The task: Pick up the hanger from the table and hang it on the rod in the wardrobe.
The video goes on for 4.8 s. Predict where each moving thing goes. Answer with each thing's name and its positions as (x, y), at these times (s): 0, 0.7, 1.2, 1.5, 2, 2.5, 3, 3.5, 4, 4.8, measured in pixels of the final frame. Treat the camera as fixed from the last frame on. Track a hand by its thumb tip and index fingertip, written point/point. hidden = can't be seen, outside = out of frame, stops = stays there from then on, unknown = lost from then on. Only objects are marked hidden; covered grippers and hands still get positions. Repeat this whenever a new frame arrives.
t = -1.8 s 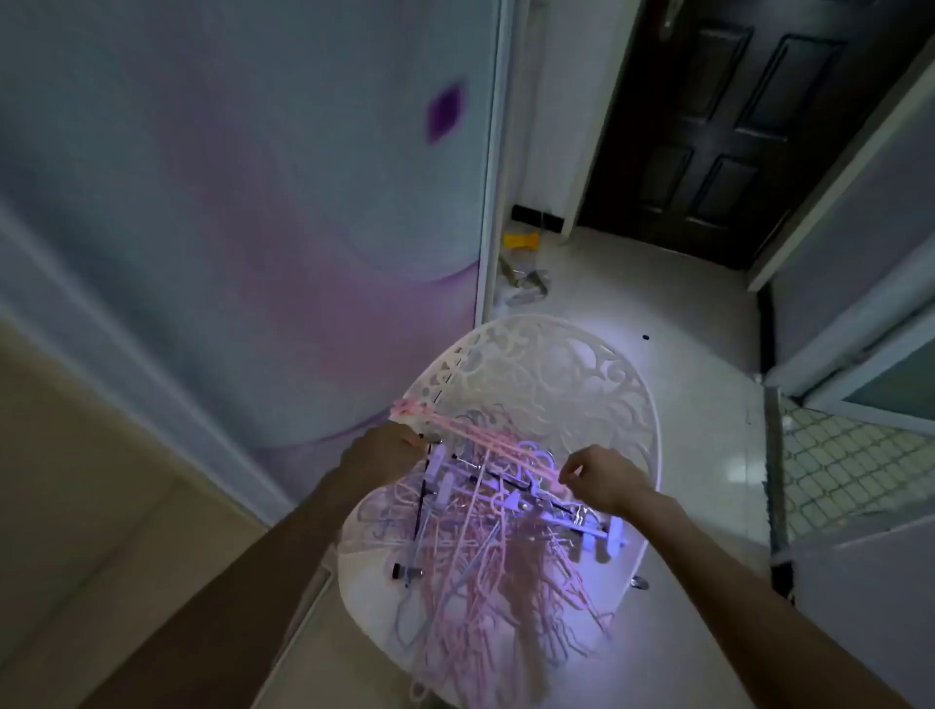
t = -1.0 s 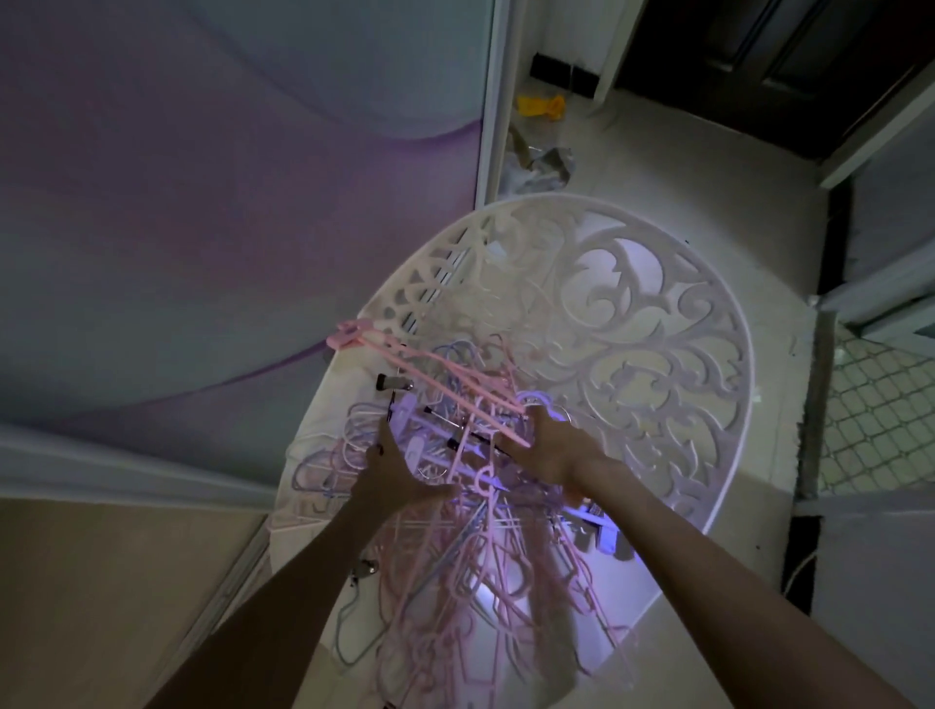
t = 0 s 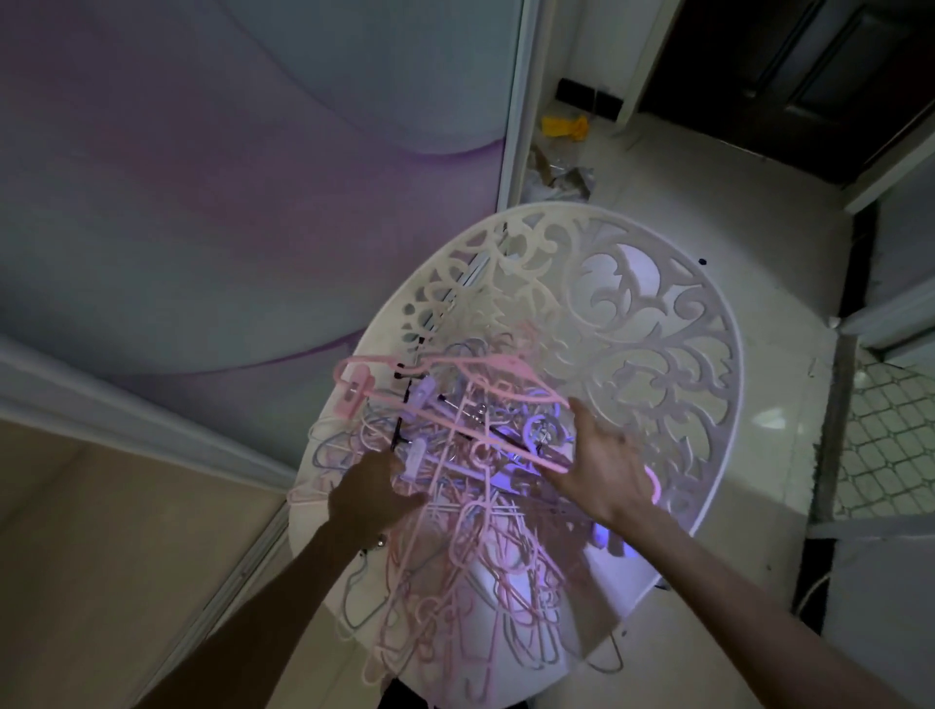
pink hanger with clips: (489, 406) (459, 414) (487, 396) (409, 449) (347, 478) (402, 469) (434, 482) (358, 463) (344, 488) (356, 590)
pale pink plastic hanger: hidden (428, 549) (405, 452) (405, 510) (327, 510) (385, 473) (411, 483) (347, 469) (336, 512) (348, 652)
purple clip hanger: (514, 456) (514, 456) (514, 456) (514, 456) (514, 456) (514, 456) (506, 461) (529, 464) (499, 504) (446, 480)
purple clip hanger: (504, 490) (504, 490) (504, 490) (504, 490) (504, 490) (504, 490) (494, 495) (514, 470) (485, 499) (441, 470)
black metal clip hanger: (504, 439) (504, 439) (504, 439) (504, 439) (528, 454) (514, 441) (507, 438) (527, 450) (505, 491) (475, 465)
left hand: (428, 486)/(403, 465) (417, 475)/(424, 473) (421, 451)/(419, 453) (404, 415)/(405, 428) (357, 427)/(364, 447) (429, 430)/(428, 447) (446, 452)/(435, 453) (365, 416)/(369, 439) (348, 447)/(358, 471) (365, 502)/(398, 471)
right hand: (531, 455)/(572, 389) (492, 479)/(534, 441) (503, 479)/(530, 458) (484, 478)/(478, 481) (477, 464)/(503, 434) (549, 461)/(561, 432) (492, 518)/(527, 456) (541, 490)/(553, 467) (493, 540)/(521, 518) (430, 556)/(459, 501)

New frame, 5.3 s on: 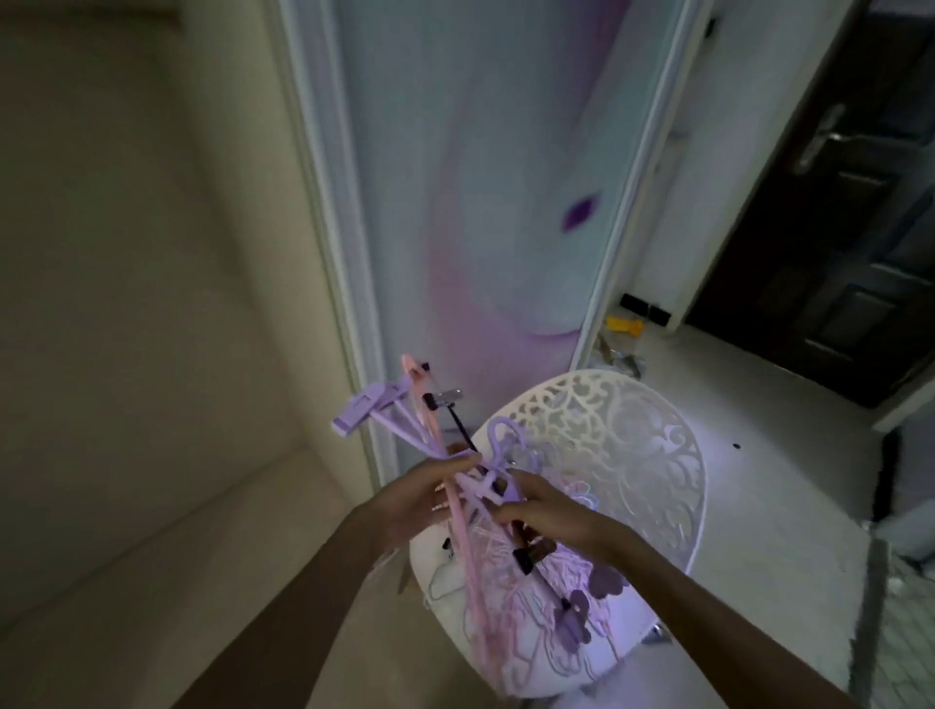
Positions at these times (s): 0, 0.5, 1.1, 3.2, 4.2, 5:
pink hanger with clips: (456, 504) (12, 683) outside outside outside outside
pale pink plastic hanger: (462, 534) outside outside outside outside outside
purple clip hanger: (489, 475) (125, 568) outside outside outside outside
purple clip hanger: (465, 490) (128, 627) outside outside outside outside
black metal clip hanger: (489, 475) (84, 637) outside outside outside outside
left hand: (484, 462)/(488, 460) (90, 580)/(78, 604) outside outside outside outside
right hand: (495, 516)/(492, 514) (95, 614)/(95, 638) outside outside unknown

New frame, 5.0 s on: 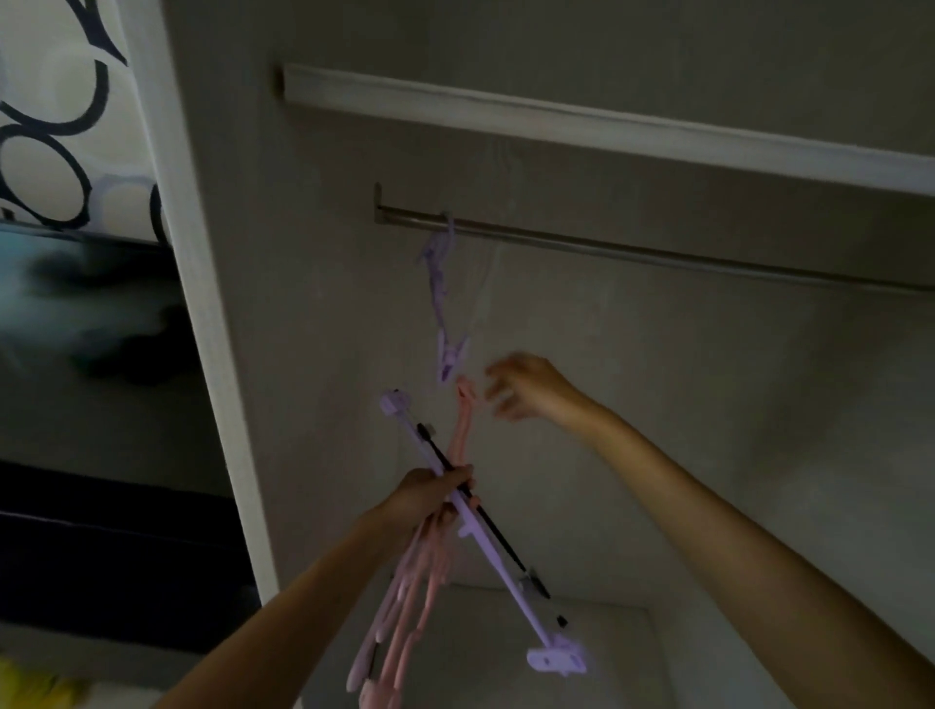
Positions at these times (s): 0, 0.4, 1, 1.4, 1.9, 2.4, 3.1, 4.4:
pink hanger with clips: (438, 534) (485, 576) (516, 589) (473, 550) (445, 511) (459, 480) (454, 476) (533, 543)
pale pink plastic hanger: (402, 570) (478, 583) (505, 603) (461, 570) (431, 530) (444, 502) (446, 489) (509, 577)
purple clip hanger: (475, 526) (530, 561) (558, 559) (506, 548) (470, 510) (477, 473) (482, 465) (585, 576)
black metal clip hanger: (485, 519) (541, 542) (636, 496) (614, 423) (615, 300) (558, 284) (526, 302) (476, 298)
left hand: (472, 470)/(471, 494) (512, 484)/(518, 504) (551, 510)/(556, 521) (513, 507)/(514, 517) (479, 474)/(483, 480) (486, 456)/(489, 464) (485, 428)/(492, 431) (541, 572)/(559, 546)
right hand: (492, 368)/(482, 374) (582, 630)/(552, 595) (664, 542)/(656, 568) (632, 476)/(623, 481) (572, 302)/(559, 326) (537, 303)/(538, 314) (488, 321)/(498, 305) (563, 576)/(551, 577)

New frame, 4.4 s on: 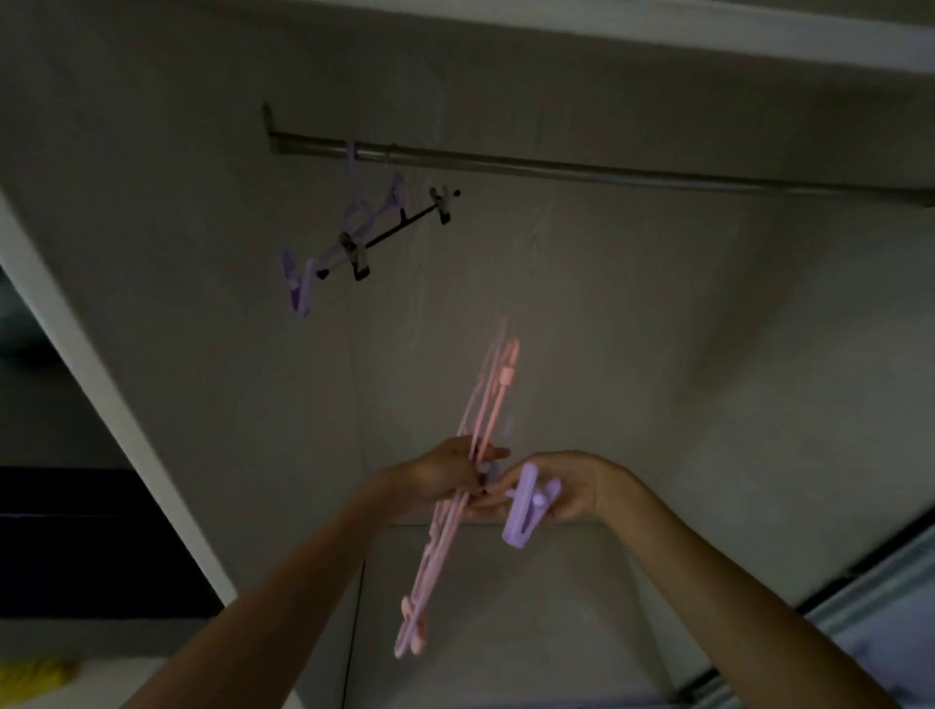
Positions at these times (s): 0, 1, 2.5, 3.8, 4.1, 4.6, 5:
pink hanger with clips: (470, 471) (432, 433) (522, 475) (572, 421) (555, 434) (561, 343) (524, 289)
pale pink plastic hanger: (449, 504) (428, 453) (511, 488) (485, 463) (478, 454) (490, 425) (395, 433)
purple clip hanger: (514, 493) (490, 223) (433, 236) stops
left hand: (479, 496)/(496, 470) (437, 384)/(439, 386) (500, 401)/(519, 402) (492, 381)/(493, 402) (476, 399)/(488, 398) (467, 349)/(478, 365) (412, 378)/(420, 373)
right hand: (498, 497)/(492, 500) (484, 238)/(478, 258) (512, 524)/(509, 533) (580, 382)/(572, 387) (602, 333)/(576, 369) (588, 179)/(573, 223) (527, 166)/(538, 106)

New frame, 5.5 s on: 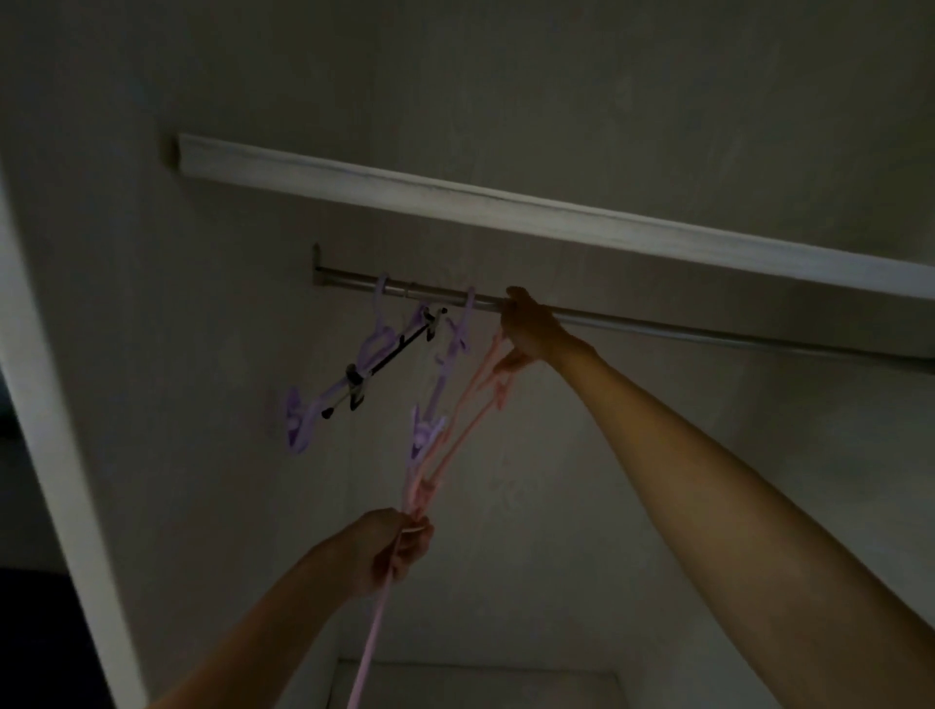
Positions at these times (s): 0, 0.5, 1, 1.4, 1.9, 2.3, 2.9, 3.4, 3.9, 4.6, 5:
pink hanger with clips: (467, 409) (496, 413) (496, 413) (496, 413) (496, 413) (496, 413) (489, 407) (401, 406) (387, 399) (369, 405) (389, 414)
pale pink plastic hanger: (390, 577) (384, 662) (566, 705) (721, 632) (621, 414) (513, 394) (503, 392) (414, 399) (404, 392) (378, 388) (400, 391)
purple clip hanger: (362, 368) (362, 368) (362, 368) (362, 368) (362, 368) (380, 384) (392, 380) (360, 387) (350, 386) (335, 376) (350, 372)
purple clip hanger: (443, 373) (443, 373) (443, 373) (443, 373) (443, 373) (443, 373) (477, 370) (396, 384) (379, 378) (359, 374) (376, 373)
black metal clip hanger: (389, 358) (389, 358) (389, 358) (389, 358) (389, 358) (389, 358) (429, 375) (383, 378) (369, 363) (350, 363) (363, 350)
left hand: (416, 530)/(427, 528) (433, 578)/(434, 581) (543, 609)/(556, 612) (625, 527)/(641, 565) (494, 389)/(490, 304) (404, 329)/(398, 261) (392, 318)/(388, 261) (408, 311)/(392, 264) (399, 345)/(344, 299) (373, 343)/(360, 355) (378, 354)/(361, 349)
right hand: (505, 310)/(508, 295) (555, 427)/(549, 420) (617, 624)/(593, 652) (710, 553)/(701, 568) (626, 382)/(624, 331) (525, 375)/(530, 345) (486, 321)/(485, 283) (410, 313)/(413, 271) (426, 340)/(420, 329) (373, 342)/(374, 354) (410, 354)/(413, 357)

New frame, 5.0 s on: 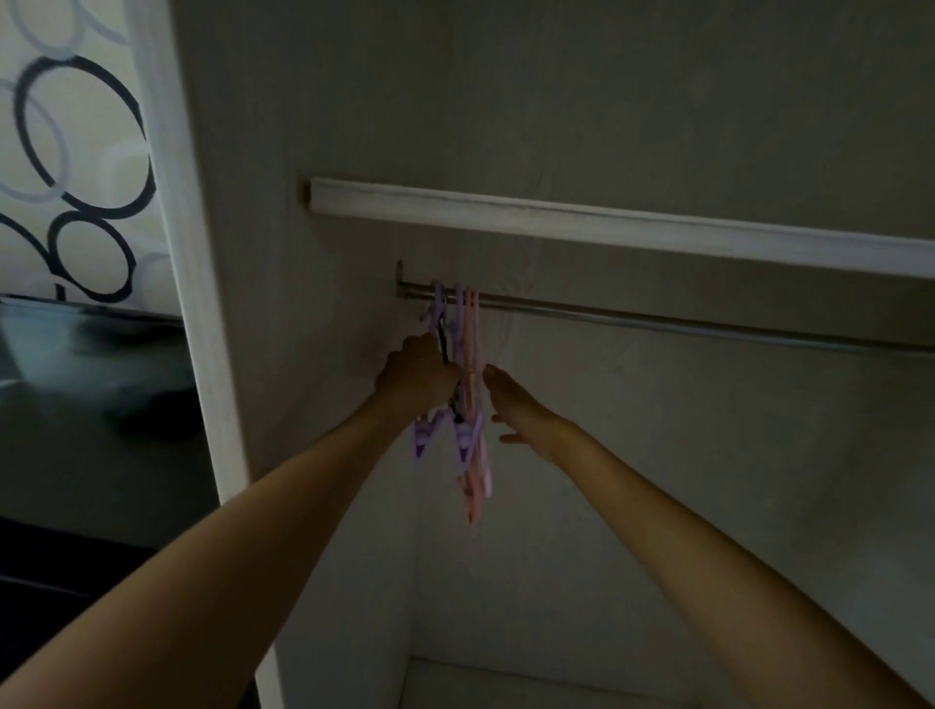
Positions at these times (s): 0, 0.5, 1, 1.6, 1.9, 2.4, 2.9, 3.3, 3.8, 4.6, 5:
left hand: (457, 363)/(439, 358) (539, 443)/(551, 436) outside unknown
right hand: (488, 363)/(488, 365) (598, 494)/(580, 497) outside unknown

